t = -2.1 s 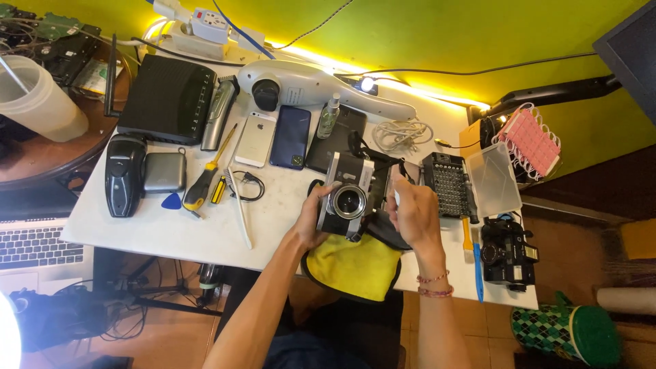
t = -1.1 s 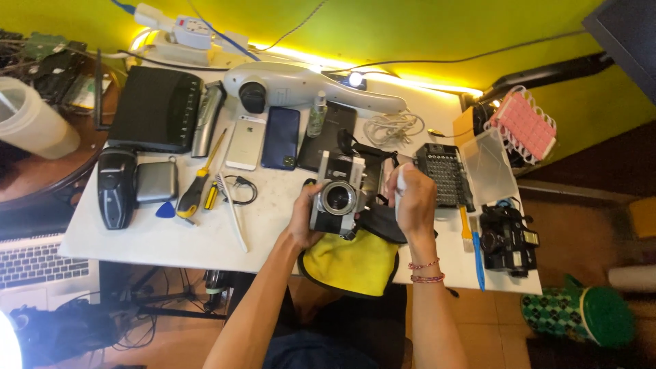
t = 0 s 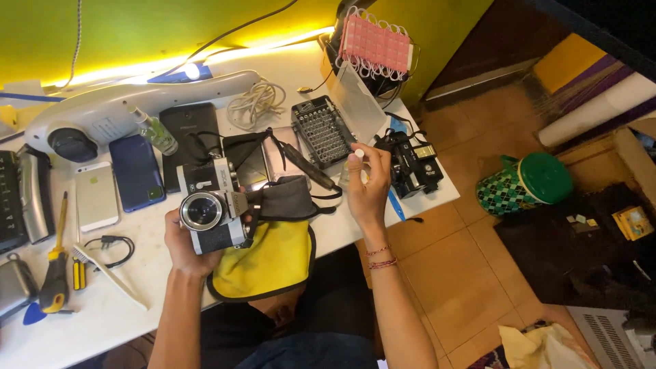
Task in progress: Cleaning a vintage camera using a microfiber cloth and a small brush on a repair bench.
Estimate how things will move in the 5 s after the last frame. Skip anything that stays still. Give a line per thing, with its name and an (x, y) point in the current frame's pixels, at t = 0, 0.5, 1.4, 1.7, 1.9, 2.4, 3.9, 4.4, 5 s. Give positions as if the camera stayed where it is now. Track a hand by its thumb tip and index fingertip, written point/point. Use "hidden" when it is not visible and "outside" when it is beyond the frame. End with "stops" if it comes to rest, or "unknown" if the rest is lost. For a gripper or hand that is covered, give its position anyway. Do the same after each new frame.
silver and black vintage camera: (210, 206) (217, 213) (171, 231) (176, 223) (167, 227) (182, 214) (197, 202) (205, 202) (188, 208)
white toothbrush: (111, 277) (111, 277) (90, 256) (110, 242) (110, 242) (162, 242) (219, 232) (231, 227) (243, 224)
left hand: (184, 190)/(218, 189) (187, 212)/(210, 207) (110, 273)/(110, 271) (118, 263)/(123, 260) (99, 274)/(107, 271) (159, 226)/(184, 221) (164, 208)/(195, 198) (171, 208)/(199, 196) (154, 214)/(189, 199)
right hand: (354, 155)/(353, 147) (283, 176)/(284, 168) (84, 303)/(70, 293) (122, 284)/(108, 270) (124, 283)/(106, 267) (170, 268)/(140, 272) (228, 244)/(207, 244) (237, 245)/(217, 245) (247, 244)/(234, 233)

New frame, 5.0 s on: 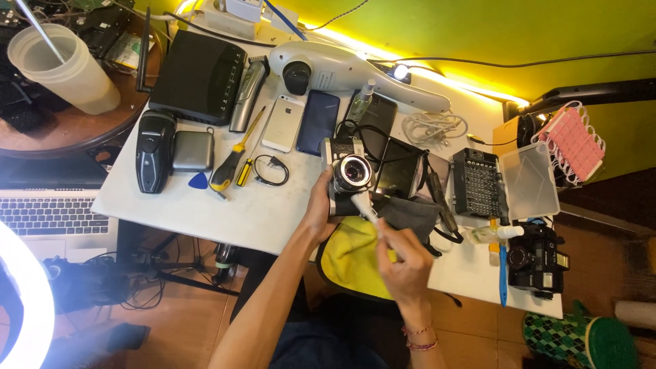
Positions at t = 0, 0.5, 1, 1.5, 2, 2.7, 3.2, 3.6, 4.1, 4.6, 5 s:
white toothbrush: (371, 214) (372, 214) (363, 218) (357, 228) (368, 224) (363, 227) (363, 228) (355, 228) (360, 224) (350, 213) (352, 215)
left hand: (328, 165)/(351, 169) (326, 163)/(348, 166) (328, 161)/(346, 167) (324, 161)/(338, 167) (323, 162)/(330, 164) (322, 164)/(327, 168) (318, 167)/(334, 172) (317, 167)/(339, 173) (330, 163)/(328, 163) (328, 169)/(324, 163) (330, 171)/(332, 165)
right hand: (380, 236)/(379, 221) (375, 234)/(372, 222) (374, 235)/(368, 225) (366, 243)/(360, 237) (370, 240)/(362, 235) (365, 243)/(359, 245) (363, 242)/(359, 244) (358, 241)/(356, 236) (369, 234)/(360, 230) (358, 229)/(349, 216) (362, 233)/(353, 220)

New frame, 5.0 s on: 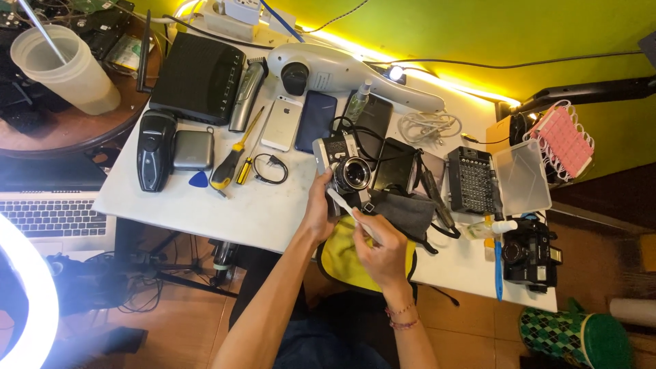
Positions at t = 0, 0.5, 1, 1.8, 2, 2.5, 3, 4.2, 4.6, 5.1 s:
white toothbrush: (351, 212) (364, 219) (384, 216) (373, 221) (384, 219) (384, 201) (379, 196) (363, 199) (375, 197) (383, 194)
left hand: (328, 171)/(329, 165) (325, 170)/(337, 168) (324, 169)/(342, 167) (327, 168)/(352, 169) stops
right hand: (360, 230)/(351, 217) (372, 232)/(365, 219) (387, 227)/(384, 213) (380, 233)/(375, 223) (389, 228)/(384, 217) (406, 199)/(389, 203) (397, 189)/(386, 193) (379, 195)/(371, 197) (391, 195)/(382, 195) (395, 192)/(388, 193)

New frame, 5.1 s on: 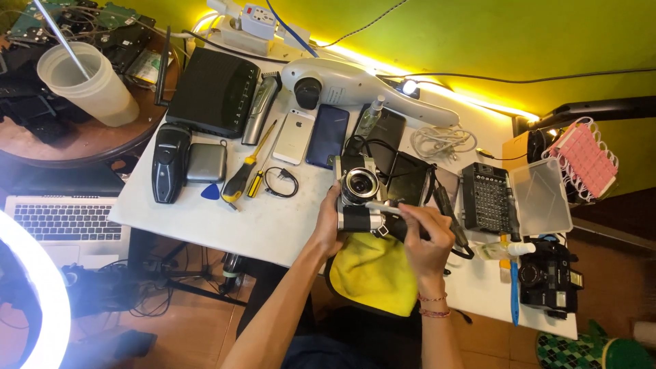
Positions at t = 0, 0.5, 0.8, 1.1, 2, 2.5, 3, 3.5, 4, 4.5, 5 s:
silver and black vintage camera: (359, 192) (353, 190) (355, 191) (351, 187) (353, 188) (358, 192) (365, 201) (369, 206) (373, 209) stops
white toothbrush: (393, 210) (394, 220) (387, 218) (378, 212) (382, 198) (389, 203) (393, 194) (387, 188) (379, 192) (386, 187) (390, 192)
left hand: (339, 179)/(361, 184) (333, 179)/(359, 184) (334, 176)/(361, 180) (333, 177)/(342, 173) (332, 181)/(353, 180) (342, 183)/(363, 184) (352, 189)/(360, 185) (356, 192)/(361, 186) (361, 188)/(366, 182) (357, 188)/(364, 183) (356, 189)/(365, 184)
right hand: (405, 208)/(398, 209) (393, 231)/(391, 219) (388, 231)/(385, 225) (379, 226)/(378, 221) (381, 214)/(377, 206) (393, 218)/(389, 208) (408, 197)/(397, 190) (408, 181)/(393, 182) (398, 182)/(385, 187) (402, 178)/(393, 180) (399, 179)/(395, 185)

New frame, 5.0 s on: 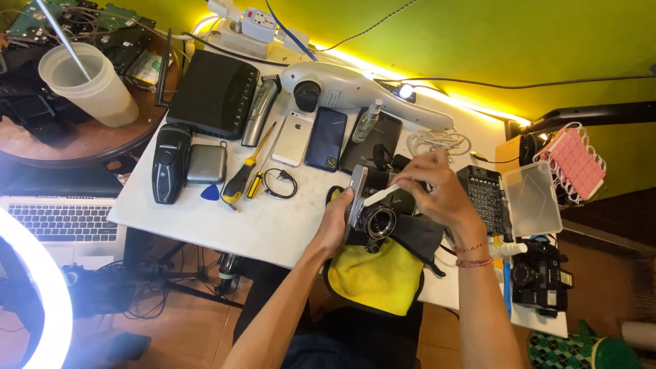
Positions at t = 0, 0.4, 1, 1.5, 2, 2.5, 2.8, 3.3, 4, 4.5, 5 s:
silver and black vintage camera: (373, 209) (373, 209) (373, 209) (372, 209) (372, 211) (372, 210) (372, 211) (367, 205) (366, 206) (362, 207) (359, 205)
white toothbrush: (385, 193) (385, 189) (389, 188) (382, 190) (380, 202) (379, 195) (374, 198) (394, 193) (384, 188) (395, 192) (399, 180)
right hand: (395, 180)/(391, 186) (395, 181)/(395, 187) (396, 180)/(395, 188) (394, 184)/(395, 192) (392, 192)/(392, 200) (390, 188)/(392, 195) (385, 191)/(387, 197) (407, 190)/(400, 192) (393, 190)/(393, 191) (403, 193)/(402, 195) (409, 184)/(401, 185)

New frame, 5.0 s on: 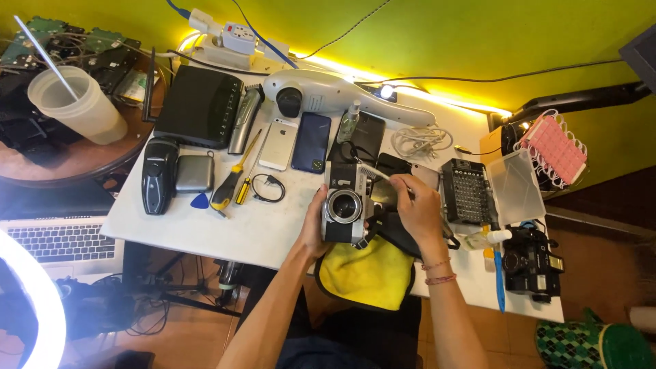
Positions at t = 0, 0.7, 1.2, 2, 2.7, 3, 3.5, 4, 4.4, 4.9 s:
silver and black vintage camera: (345, 203) (351, 206) (354, 210) (359, 216) (357, 214) (352, 210) (347, 206) stops
white toothbrush: (383, 176) (374, 177) (363, 181) (392, 197) (376, 203) (391, 200) (375, 199) (368, 198) (385, 204) (383, 199)
left hand: (329, 183)/(357, 191) (335, 189)/(354, 194) (344, 187)/(355, 188) (347, 197)/(360, 192) (341, 197)/(354, 193) (338, 190)/(354, 197) (328, 184)/(354, 198) stops
right hand: (393, 180)/(386, 181) (379, 181)/(381, 182) (368, 180)/(378, 184) (398, 195)/(401, 200) (382, 199)/(388, 205) (397, 199)/(402, 202) (385, 201)/(393, 207) (380, 201)/(387, 211) (392, 207)/(398, 218) (390, 202)/(396, 212)

